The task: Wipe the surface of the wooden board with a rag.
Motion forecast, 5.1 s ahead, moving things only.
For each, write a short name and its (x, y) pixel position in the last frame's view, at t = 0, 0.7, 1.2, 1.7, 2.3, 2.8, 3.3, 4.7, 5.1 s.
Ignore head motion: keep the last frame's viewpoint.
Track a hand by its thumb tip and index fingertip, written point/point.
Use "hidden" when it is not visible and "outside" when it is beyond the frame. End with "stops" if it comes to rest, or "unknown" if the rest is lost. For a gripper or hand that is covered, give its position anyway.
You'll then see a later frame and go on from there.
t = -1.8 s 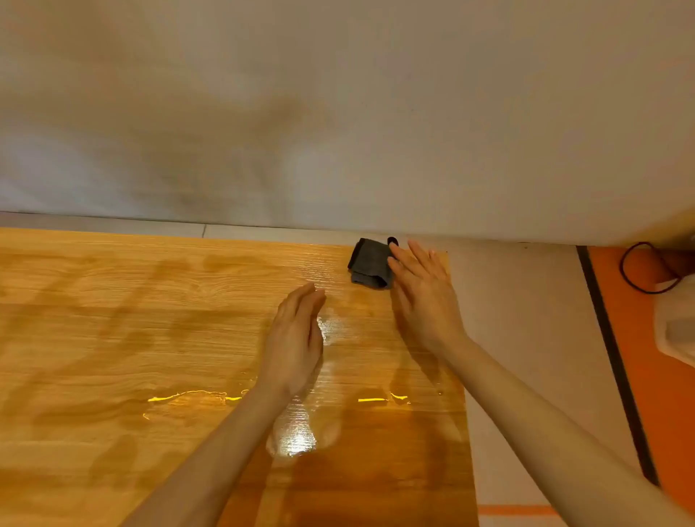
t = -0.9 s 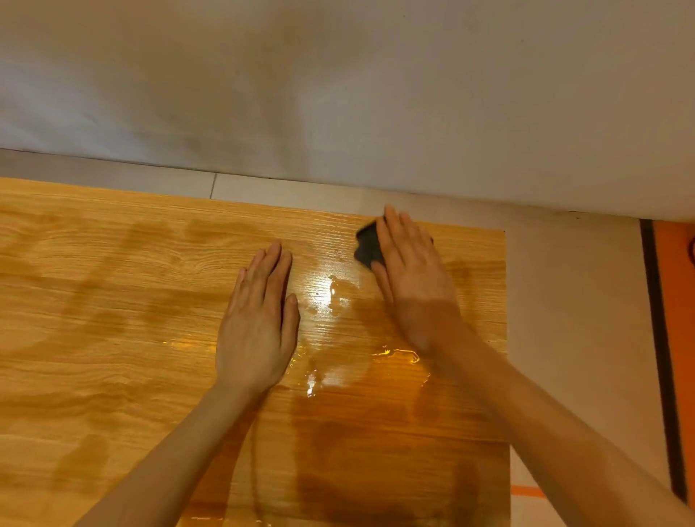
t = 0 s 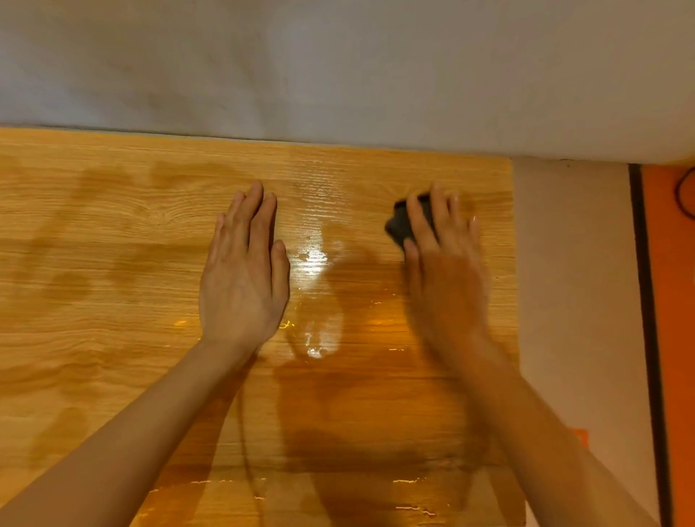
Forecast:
dark gray rag: (418, 222) (480, 197) (444, 216) (488, 259) (440, 306) (397, 299) (398, 286) (483, 303) (436, 413)
left hand: (274, 240)/(262, 197) (274, 241)/(262, 198) (274, 240)/(261, 197) (272, 240)/(261, 196) (271, 239)/(258, 193) (274, 239)/(260, 191) (280, 320)/(280, 269) (279, 379)/(271, 325) (280, 379)/(271, 326)
right hand: (413, 241)/(419, 198) (475, 210)/(494, 171) (430, 237)/(437, 200) (470, 272)/(489, 236) (423, 314)/(447, 279) (375, 312)/(379, 277) (382, 296)/(377, 261) (469, 313)/(467, 276) (406, 426)/(420, 377)

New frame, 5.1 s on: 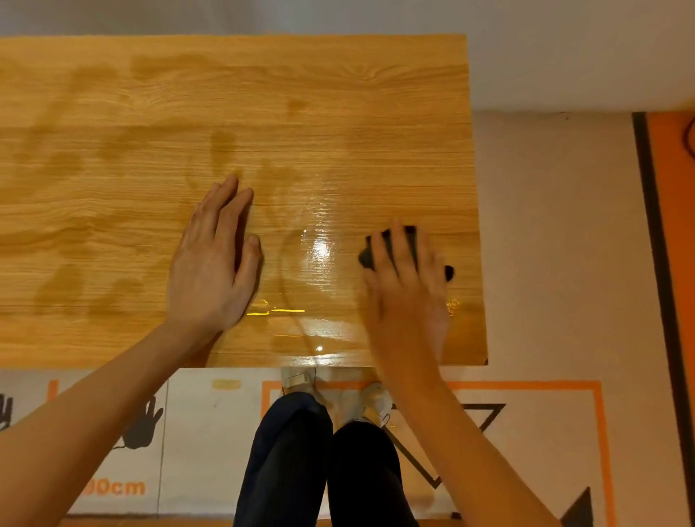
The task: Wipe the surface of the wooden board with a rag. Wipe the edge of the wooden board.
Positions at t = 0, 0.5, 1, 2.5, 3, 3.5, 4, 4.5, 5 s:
dark gray rag: (393, 252) (368, 278) (343, 306) hidden (444, 373) (493, 332) (480, 214) (469, 180) (463, 167)
left hand: (250, 232)/(241, 189) (250, 232)/(241, 189) (250, 233)/(241, 191) (249, 235)/(239, 188) (249, 236)/(241, 188) (337, 216)/(336, 174) (353, 209)/(344, 170) stops
right hand: (366, 265)/(380, 228) (349, 305)/(360, 249) (323, 323)/(334, 284) unknown

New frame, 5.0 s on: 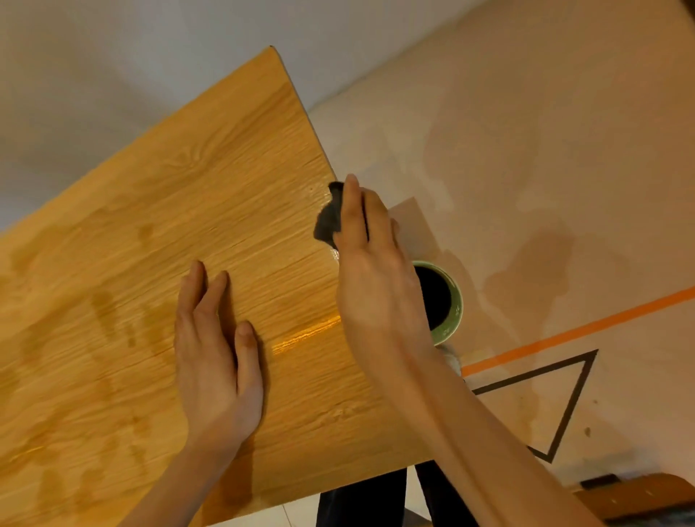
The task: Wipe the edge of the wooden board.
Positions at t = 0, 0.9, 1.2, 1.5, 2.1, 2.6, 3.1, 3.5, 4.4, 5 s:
dark gray rag: (337, 216) (342, 188) (281, 44) (237, 76) (102, 164) (92, 175) (115, 153) (29, 217) (34, 223) (79, 290)
left hand: (239, 317)/(217, 274) (247, 321)/(227, 275) (251, 323)/(236, 276) (210, 323)/(191, 266) (106, 300)/(86, 262) (114, 298)/(82, 259) (65, 342)/(33, 306) (60, 359)/(26, 326) stops
right hand: (358, 252)/(356, 178) (335, 188)/(344, 174) (279, 36)/(293, 50) (240, 73)/(228, 35) (77, 146)/(110, 154) (70, 163)/(100, 165) (85, 136)/(131, 155) (7, 213)/(33, 218) (19, 243)/(11, 203) (80, 305)/(52, 267)

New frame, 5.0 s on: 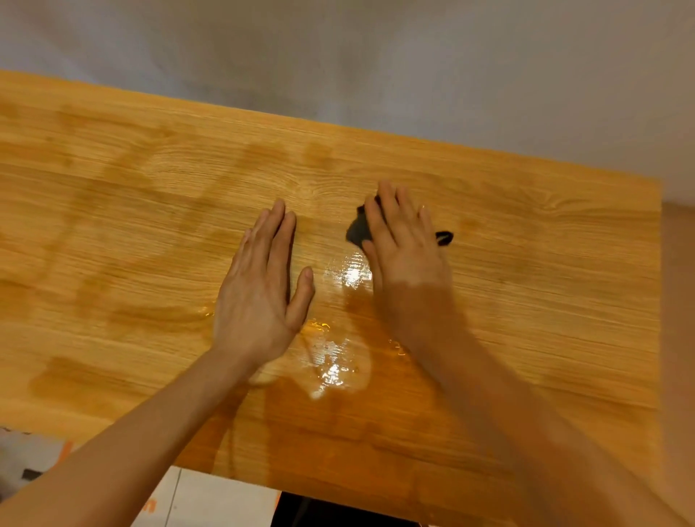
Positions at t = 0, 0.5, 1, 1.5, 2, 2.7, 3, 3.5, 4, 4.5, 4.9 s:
dark gray rag: (381, 226) (413, 258) (437, 283) (352, 267) (353, 288) (500, 288) (393, 382) (414, 440) (408, 423) (361, 381) (321, 400)
left hand: (307, 263)/(284, 211) (308, 264)/(286, 211) (305, 263)/(285, 211) (303, 262)/(285, 211) (300, 260)/(283, 211) (285, 334)/(282, 282) (286, 332)/(282, 280) (287, 333)/(284, 280) (286, 333)/(282, 280) (284, 329)/(278, 278) (210, 354)/(210, 296)
right hand: (371, 238)/(376, 192) (402, 270)/(410, 229) (439, 293)/(436, 250) (340, 278)/(337, 233) (337, 299)/(339, 253) (486, 295)/(492, 257) (371, 398)/(375, 354) (404, 470)/(391, 419) (406, 442)/(379, 406) (345, 393)/(332, 361) (308, 413)/(293, 381)

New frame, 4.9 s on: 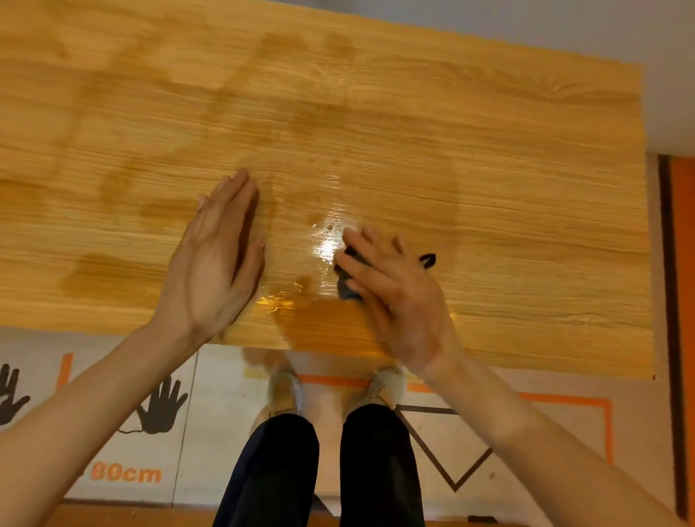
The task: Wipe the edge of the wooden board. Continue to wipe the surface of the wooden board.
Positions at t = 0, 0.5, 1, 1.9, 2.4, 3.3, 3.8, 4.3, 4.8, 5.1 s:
dark gray rag: (368, 271) (355, 263) (347, 279) (349, 316) (367, 331) (339, 335) (351, 346) (353, 342) (364, 359) (272, 342)
left hand: (257, 234)/(248, 181) (256, 246)/(256, 207) (255, 245)/(259, 210) (235, 278)/(231, 214) (229, 275)/(233, 217) (231, 275)/(238, 220) (228, 272)/(243, 224) (228, 270)/(242, 223) (167, 309)/(185, 243) (83, 310)/(98, 239)
right hand: (357, 284)/(340, 255) (345, 272)/(337, 241) (339, 284)/(338, 252) (329, 314)/(335, 290) (346, 325)/(348, 301) (322, 339)/(328, 312) (348, 352)/(381, 338) (351, 345)/(377, 336) (363, 362)/(377, 328) (280, 348)/(269, 324)

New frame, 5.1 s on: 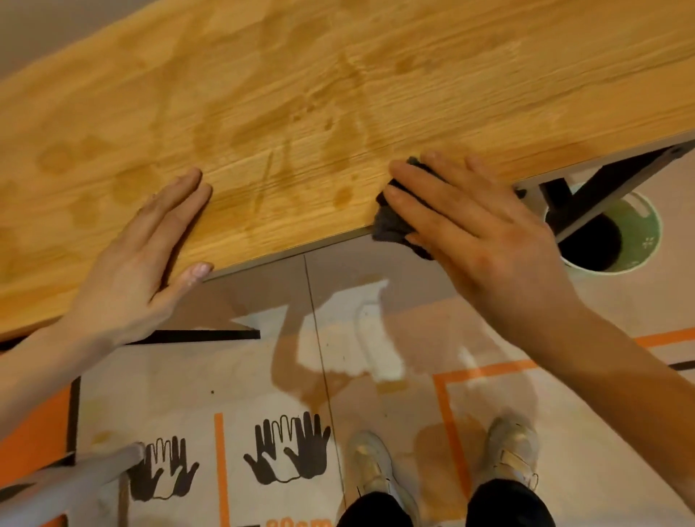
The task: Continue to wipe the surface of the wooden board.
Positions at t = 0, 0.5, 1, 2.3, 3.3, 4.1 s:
dark gray rag: (418, 210) (319, 233) (252, 247) (352, 97) (267, 143) (303, 122)
left hand: (211, 253)/(206, 187) (217, 257)/(205, 187) (218, 256)/(204, 183) (221, 259)/(204, 187) (225, 257)/(205, 192) (179, 130)/(177, 98)
right hand: (430, 219)/(407, 181) (325, 247)/(300, 219) (259, 274)/(225, 226) (344, 101)/(351, 69) (262, 175)/(238, 139) (279, 133)/(288, 103)

